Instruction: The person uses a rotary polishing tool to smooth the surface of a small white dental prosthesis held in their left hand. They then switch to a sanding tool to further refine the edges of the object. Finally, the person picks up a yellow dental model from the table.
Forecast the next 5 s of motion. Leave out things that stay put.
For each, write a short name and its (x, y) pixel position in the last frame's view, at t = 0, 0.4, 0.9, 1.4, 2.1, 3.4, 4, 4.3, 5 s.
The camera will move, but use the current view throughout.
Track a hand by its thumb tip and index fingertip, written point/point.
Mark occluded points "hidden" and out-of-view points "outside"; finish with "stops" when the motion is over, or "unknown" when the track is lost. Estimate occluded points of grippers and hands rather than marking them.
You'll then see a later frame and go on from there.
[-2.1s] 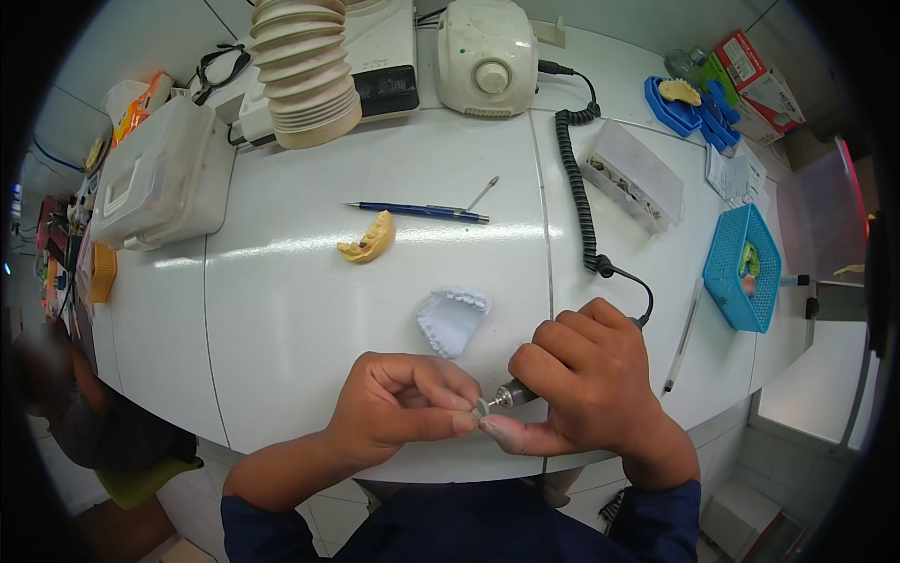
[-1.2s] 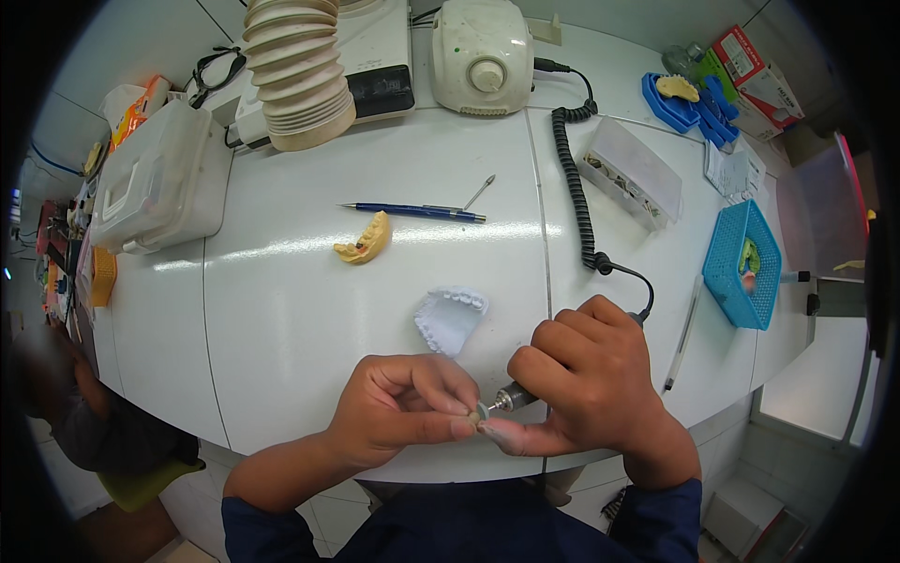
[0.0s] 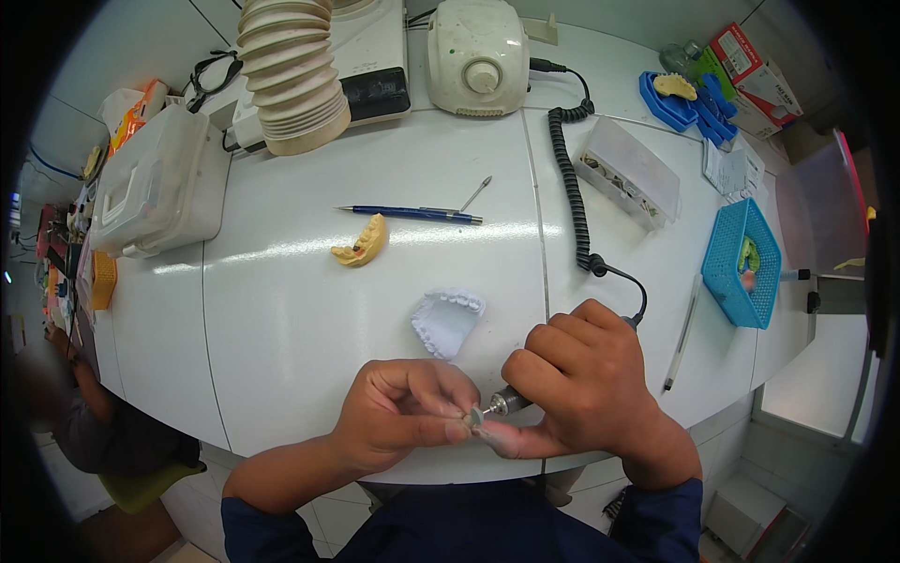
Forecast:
left hand: (456, 435)/(432, 426) (456, 438)/(433, 425) (462, 451)/(439, 432) (462, 448)/(441, 434) (458, 443)/(455, 424) (458, 433)/(444, 424) stops

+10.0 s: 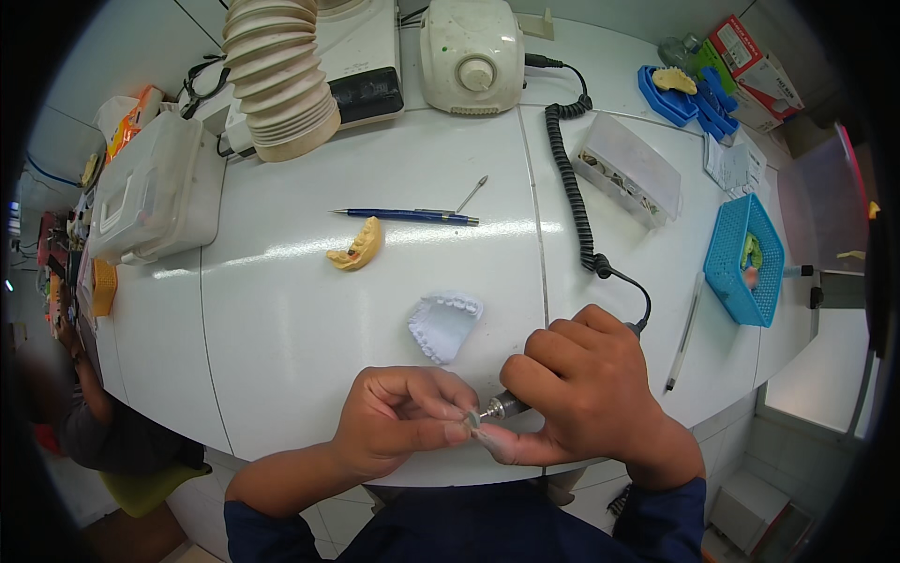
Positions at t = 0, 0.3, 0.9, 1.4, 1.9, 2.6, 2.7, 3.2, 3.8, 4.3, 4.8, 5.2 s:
rotary polishing handpiece: (510, 404) (510, 402) (532, 395) (524, 398) (527, 398) (516, 403) (514, 405) stops
left hand: (453, 438)/(437, 425) (454, 438)/(439, 424) (464, 441)/(452, 426) (473, 444)/(448, 422) (458, 431)/(462, 419) (456, 437)/(454, 422) (458, 439)/(455, 423) (458, 441)/(445, 418) (461, 440)/(438, 415) (462, 436)/(440, 412) (457, 438)/(434, 413) (456, 439)/(433, 415)
right hand: (490, 419)/(536, 391) (489, 419)/(535, 388) (508, 408)/(545, 378) (518, 403)/(537, 375) (492, 420)/(543, 383) (484, 429)/(535, 383) stops

